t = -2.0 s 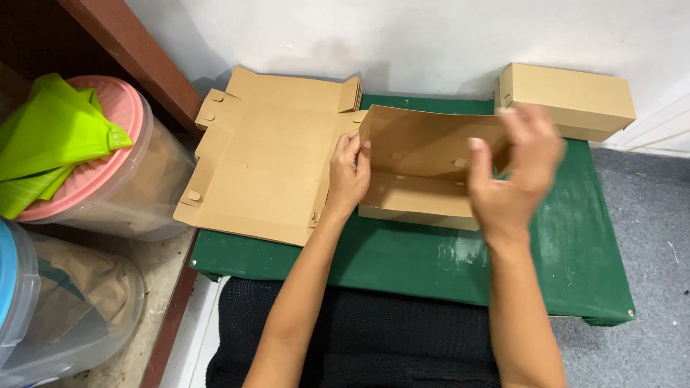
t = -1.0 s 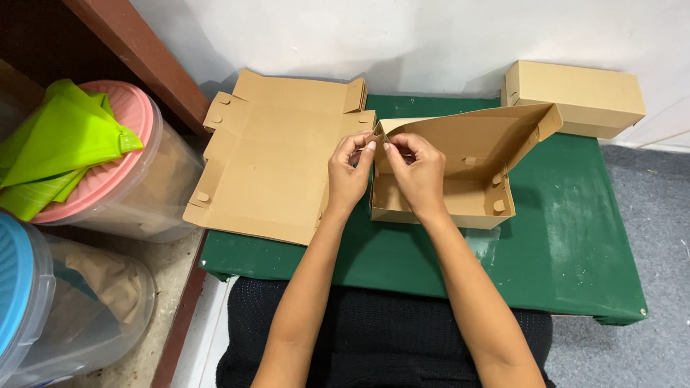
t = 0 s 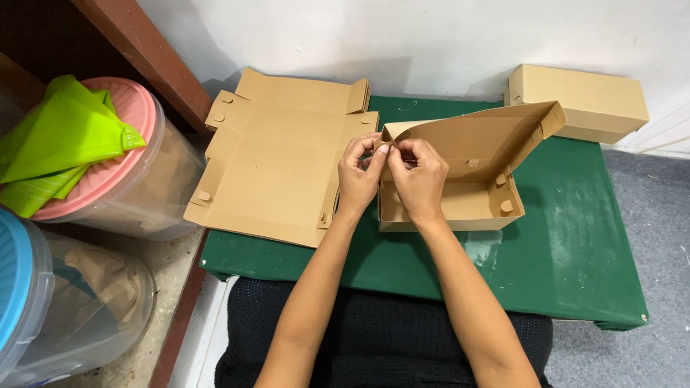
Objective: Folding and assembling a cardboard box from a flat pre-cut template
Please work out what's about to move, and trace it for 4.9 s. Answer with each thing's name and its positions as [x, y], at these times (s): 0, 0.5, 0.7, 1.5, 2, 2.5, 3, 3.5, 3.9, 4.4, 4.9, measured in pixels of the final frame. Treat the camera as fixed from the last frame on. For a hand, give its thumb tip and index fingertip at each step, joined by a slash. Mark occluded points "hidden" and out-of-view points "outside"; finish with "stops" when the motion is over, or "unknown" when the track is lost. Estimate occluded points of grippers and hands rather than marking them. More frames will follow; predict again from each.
brown cardboard box with hinged lid: [459, 170] [462, 171] [461, 170] [461, 169] [463, 169] [463, 167] [466, 165] [466, 160] stops
left hand: [384, 146]/[383, 144] [385, 145]/[386, 143] [386, 146]/[385, 147] [391, 149]/[388, 148] [393, 150]/[392, 150] [393, 149]/[391, 150] [397, 151]/[396, 148] [391, 147]/[390, 147] [393, 149]/[394, 147] [388, 154]/[389, 149] [391, 146]/[389, 146]
right hand: [395, 149]/[395, 149] [396, 149]/[395, 146] [395, 151]/[394, 148] [399, 158]/[398, 149] [401, 158]/[399, 149] [404, 157]/[403, 149] [407, 157]/[406, 150] [405, 151]/[404, 142] [402, 153]/[400, 146] [400, 148]/[399, 146] [403, 147]/[397, 147]

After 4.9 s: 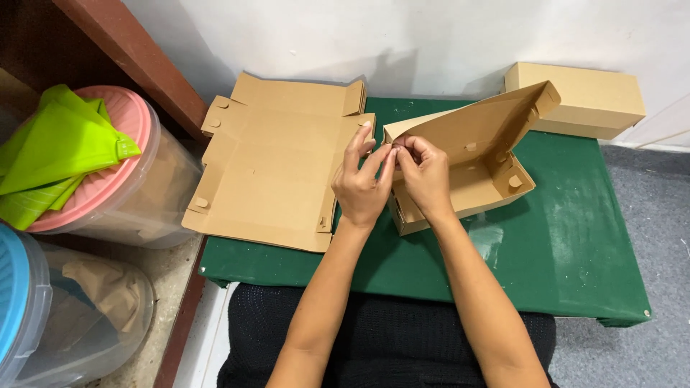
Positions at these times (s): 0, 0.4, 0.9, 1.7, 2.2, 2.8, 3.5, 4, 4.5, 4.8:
brown cardboard box with hinged lid: [461, 160] [463, 164] [465, 174] [455, 184] [434, 181] [426, 179] [429, 168] [428, 171] stops
left hand: [389, 148]/[387, 149] [381, 154]/[380, 157] [372, 151]/[384, 115] [394, 155]/[380, 105] [564, 176]/[579, 150] [493, 188]/[499, 185] [491, 184]/[497, 182] [490, 188]/[498, 183] stops
right hand: [400, 149]/[394, 149] [394, 149]/[390, 150] [413, 154]/[413, 141] [529, 178]/[538, 182] [520, 184]/[525, 191] [515, 182]/[517, 180] [502, 184]/[506, 185] [497, 184]/[503, 185] stops

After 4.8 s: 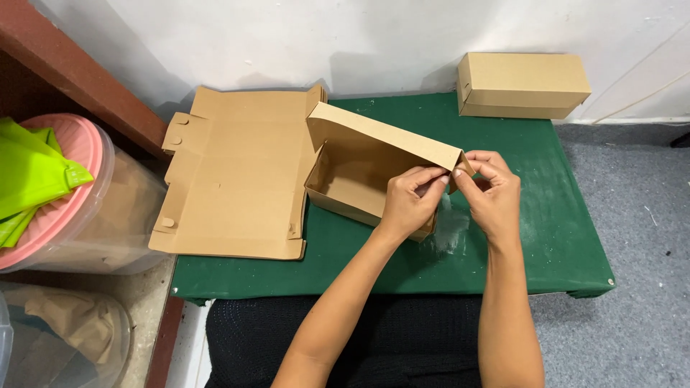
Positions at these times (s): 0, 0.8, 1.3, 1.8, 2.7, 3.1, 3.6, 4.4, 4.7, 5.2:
right hand: [455, 172]/[453, 169] [451, 173]/[452, 173] [450, 179]/[450, 177] [453, 174]/[455, 172] [458, 173]/[458, 170] [454, 178]/[458, 172] [451, 178]/[454, 172] [456, 182]/[463, 174] [452, 185]/[462, 176] [449, 186]/[469, 164]

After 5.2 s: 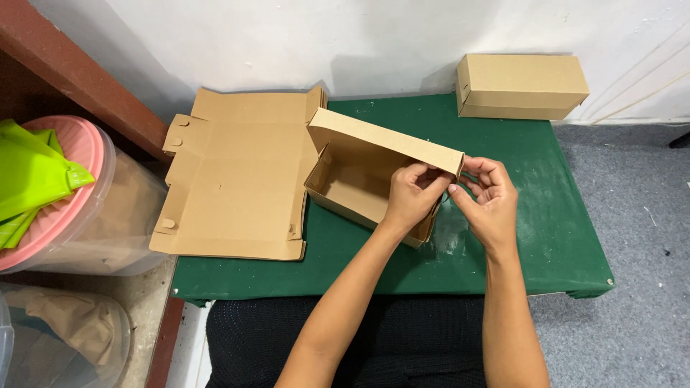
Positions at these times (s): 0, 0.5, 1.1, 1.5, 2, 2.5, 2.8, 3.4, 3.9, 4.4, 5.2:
brown cardboard box with hinged lid: [382, 172] [389, 168] [391, 175] [396, 180] [394, 169] [395, 185] stops
left hand: [451, 175]/[444, 172] [370, 166]/[380, 159] [327, 150]/[329, 149] [320, 163]/[323, 145] [319, 158]/[326, 157] [320, 169]/[330, 150] [321, 176]/[331, 154] [310, 190]/[329, 169] [343, 194]/[323, 163] [372, 211]/[355, 186] [356, 210]/[347, 186]
right hand: [448, 186]/[467, 164] [457, 168]/[468, 137] [471, 152]/[468, 125] [457, 167]/[456, 155] [471, 158]/[461, 150] [468, 172]/[462, 153] [467, 174]/[454, 155] [461, 183]/[452, 170] [440, 189]/[450, 172] [402, 207]/[422, 187] [427, 215]/[430, 192]

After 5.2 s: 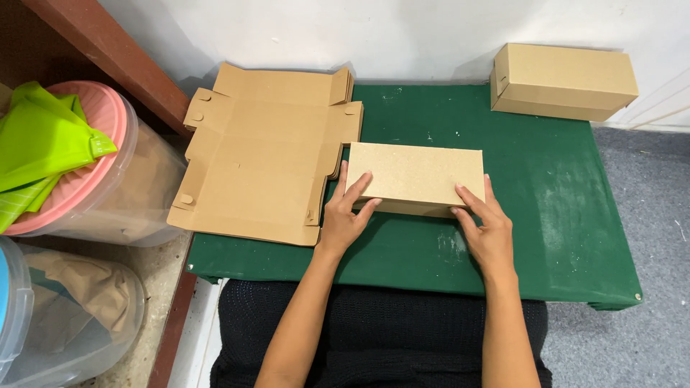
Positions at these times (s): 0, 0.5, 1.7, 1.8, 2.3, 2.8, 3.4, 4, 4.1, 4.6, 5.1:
brown cardboard box with hinged lid: [415, 179] [413, 179] [597, 70] [597, 68] [587, 57] [590, 54] [579, 42] stops
left hand: [378, 200]/[371, 174] [371, 201]/[338, 172] [517, 109]/[515, 69] [517, 109]/[519, 72] [509, 116]/[512, 67] [514, 120]/[514, 68] [498, 128]/[501, 96] [411, 164]/[414, 143] [386, 171]/[388, 150] [299, 230]/[287, 208] [303, 228]/[299, 216]
right hand: [452, 211]/[458, 188] [456, 211]/[480, 194] [625, 124]/[658, 125] [621, 121]/[654, 120] [618, 107]/[650, 92] [619, 112]/[652, 88] [624, 115]/[640, 109] [417, 147]/[414, 141] [390, 158]/[391, 150] [306, 203]/[309, 207] [298, 209]/[314, 217]

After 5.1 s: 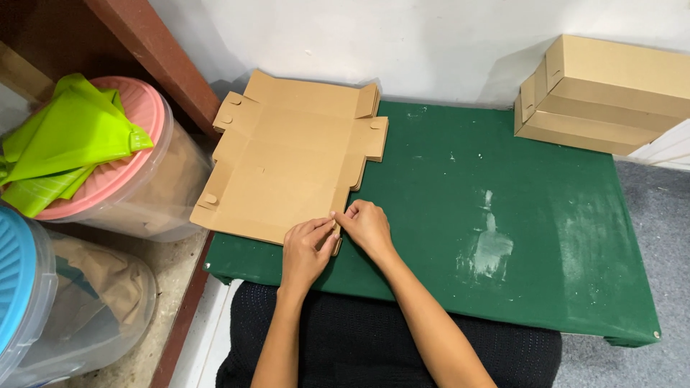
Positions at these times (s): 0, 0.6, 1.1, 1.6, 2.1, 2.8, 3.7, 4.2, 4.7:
flat pre-cut cardboard template: [290, 158] [292, 157] [287, 153] [286, 155] [288, 155] [367, 181] [438, 209] [439, 207] [444, 212]
left hand: [339, 235]/[335, 224] [320, 217]/[322, 213] [320, 202]/[323, 199] [320, 215]/[323, 213] [304, 215]/[310, 210] [369, 246]/[371, 242] [377, 238]/[377, 223] [365, 236]/[361, 208] [373, 247]/[385, 226]
right hand: [334, 216]/[349, 226] [335, 202]/[338, 218] [357, 179]/[344, 183] [338, 186]/[337, 156] [377, 142]/[374, 130] [445, 148]/[452, 147] [526, 191]/[532, 187] [523, 182]/[524, 174] [529, 188]/[531, 177]

